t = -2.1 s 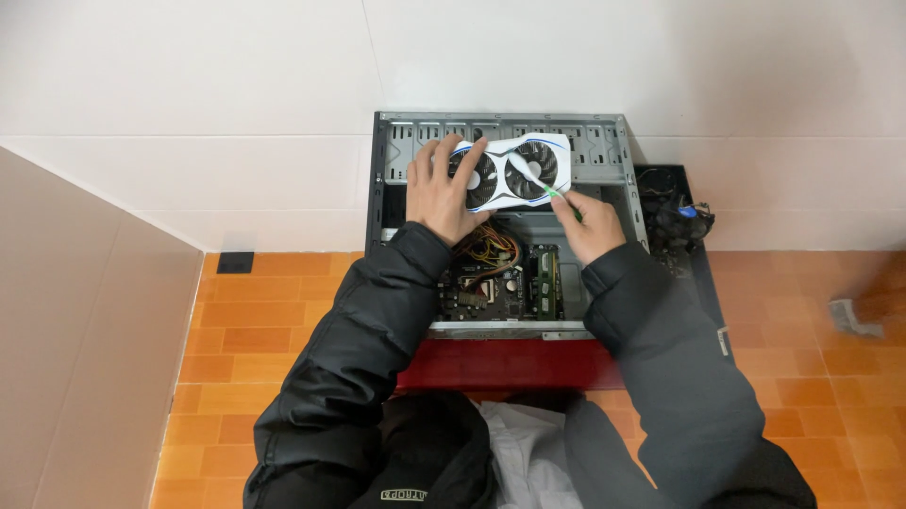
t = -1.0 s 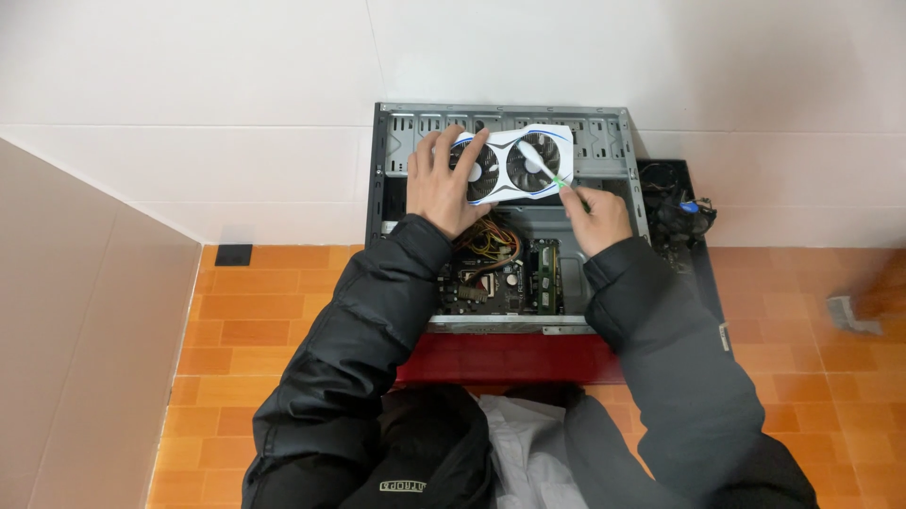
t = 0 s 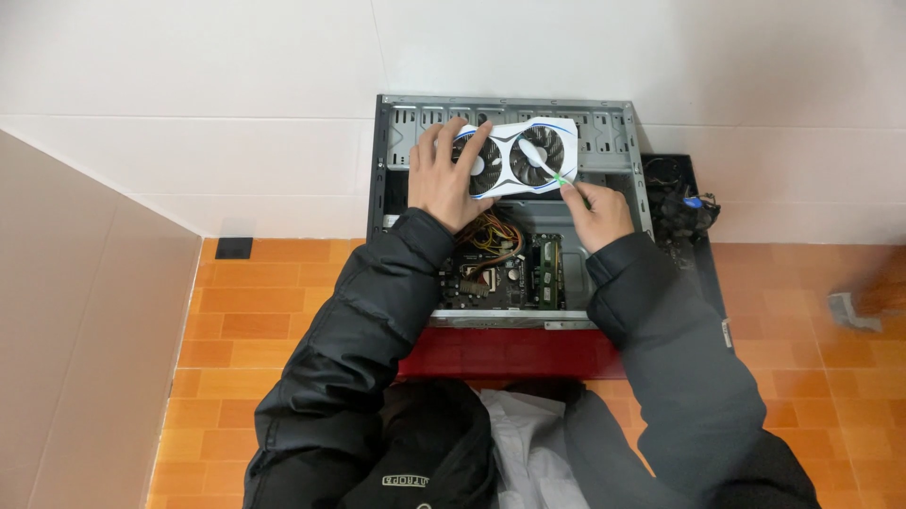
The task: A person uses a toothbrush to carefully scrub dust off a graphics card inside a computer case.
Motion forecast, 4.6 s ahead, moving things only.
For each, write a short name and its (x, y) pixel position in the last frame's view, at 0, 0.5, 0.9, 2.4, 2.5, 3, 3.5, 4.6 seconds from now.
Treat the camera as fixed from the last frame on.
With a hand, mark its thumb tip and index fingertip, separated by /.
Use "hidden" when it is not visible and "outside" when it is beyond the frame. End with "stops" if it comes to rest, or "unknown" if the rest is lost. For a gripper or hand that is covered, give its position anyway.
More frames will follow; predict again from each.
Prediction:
white dual-fan graphics card cooler: (507, 157) (509, 156) (516, 166) (533, 190) (537, 186) (519, 195) (501, 196) (503, 200)
green and white toothbrush: (559, 178) (556, 180) (587, 162) (598, 146) (600, 142) (567, 157) (543, 187) (550, 176)
left hand: (488, 200)/(488, 122) (490, 197)/(490, 122) (494, 202)/(502, 127) (501, 205)/(485, 141) (504, 202)/(497, 154) (498, 176)/(489, 138) (483, 164)/(485, 143) (488, 164)/(489, 153)
right hand: (566, 178)/(578, 219) (561, 185)/(585, 219) (595, 163)/(601, 203) (548, 190)/(586, 190) (551, 186)/(587, 190) (535, 202)/(567, 202) (549, 191)/(560, 220) (562, 180)/(569, 215)

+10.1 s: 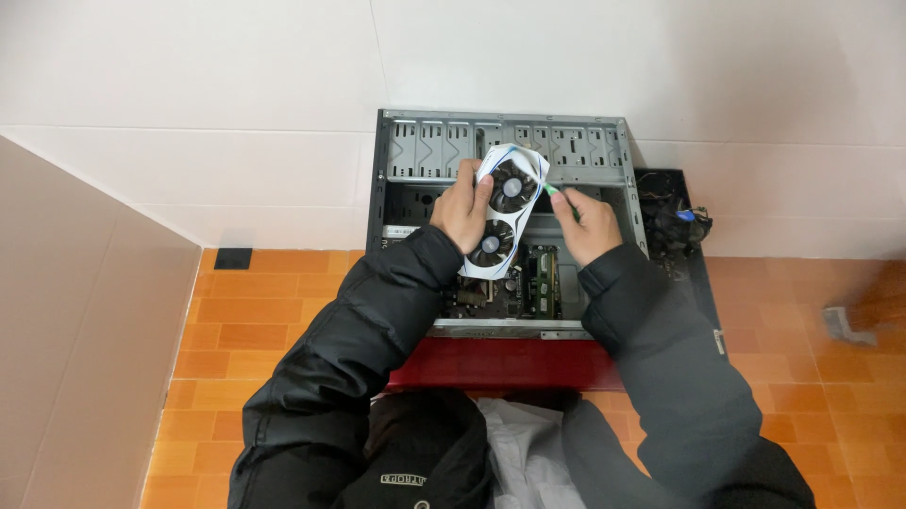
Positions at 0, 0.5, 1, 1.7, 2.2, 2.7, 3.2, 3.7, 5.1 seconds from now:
white dual-fan graphics card cooler: (501, 213) (502, 214) (502, 216) (502, 216) (502, 218) (506, 239) (524, 208) (534, 194) (506, 167)
green and white toothbrush: (549, 189) (552, 185) (546, 193) (551, 189) (555, 186) (577, 165) (622, 152) (650, 153) (550, 190)
left hand: (485, 176)/(486, 170) (487, 175)/(488, 170) (489, 178)/(489, 172) (491, 178)/(490, 172) (493, 180)/(493, 173) (509, 198)/(514, 192) (512, 191)/(502, 172) (512, 214)/(500, 195) (476, 180)/(479, 161)
right hand: (559, 193)/(563, 222) (563, 191)/(566, 222) (553, 195)/(560, 224) (560, 193)/(563, 218) (565, 189)/(567, 219) (538, 215)/(572, 211) (568, 178)/(591, 192) (588, 178)/(612, 192) (563, 196)/(559, 227)

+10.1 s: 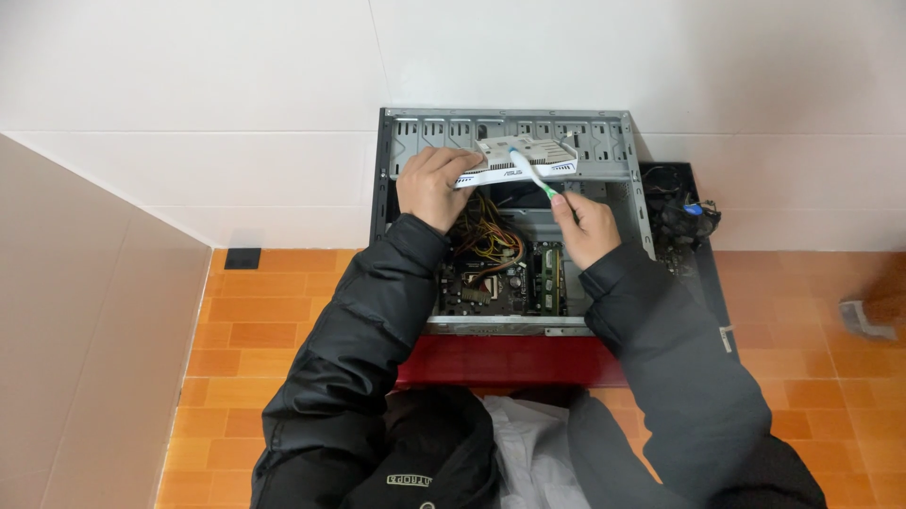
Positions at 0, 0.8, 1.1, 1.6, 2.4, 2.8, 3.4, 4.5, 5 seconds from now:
green and white toothbrush: (549, 191) (548, 192) (548, 192) (551, 186) (547, 189) (537, 197) (548, 185) (631, 166) (633, 163)
left hand: (475, 174)/(476, 160) (476, 176)/(480, 162) (476, 177)/(480, 161) (472, 177)/(481, 162) (470, 177)/(482, 164) (474, 173)/(483, 163) (473, 169)/(478, 160) (478, 169)/(484, 150) (485, 205)/(475, 129)
right hand: (559, 195)/(558, 226) (560, 196)/(559, 226) (559, 196)/(560, 227) (561, 195)/(561, 224) (556, 195)/(556, 223) (546, 202)/(550, 230) (559, 194)/(559, 224) (582, 191)/(608, 180) (576, 196)/(608, 182)

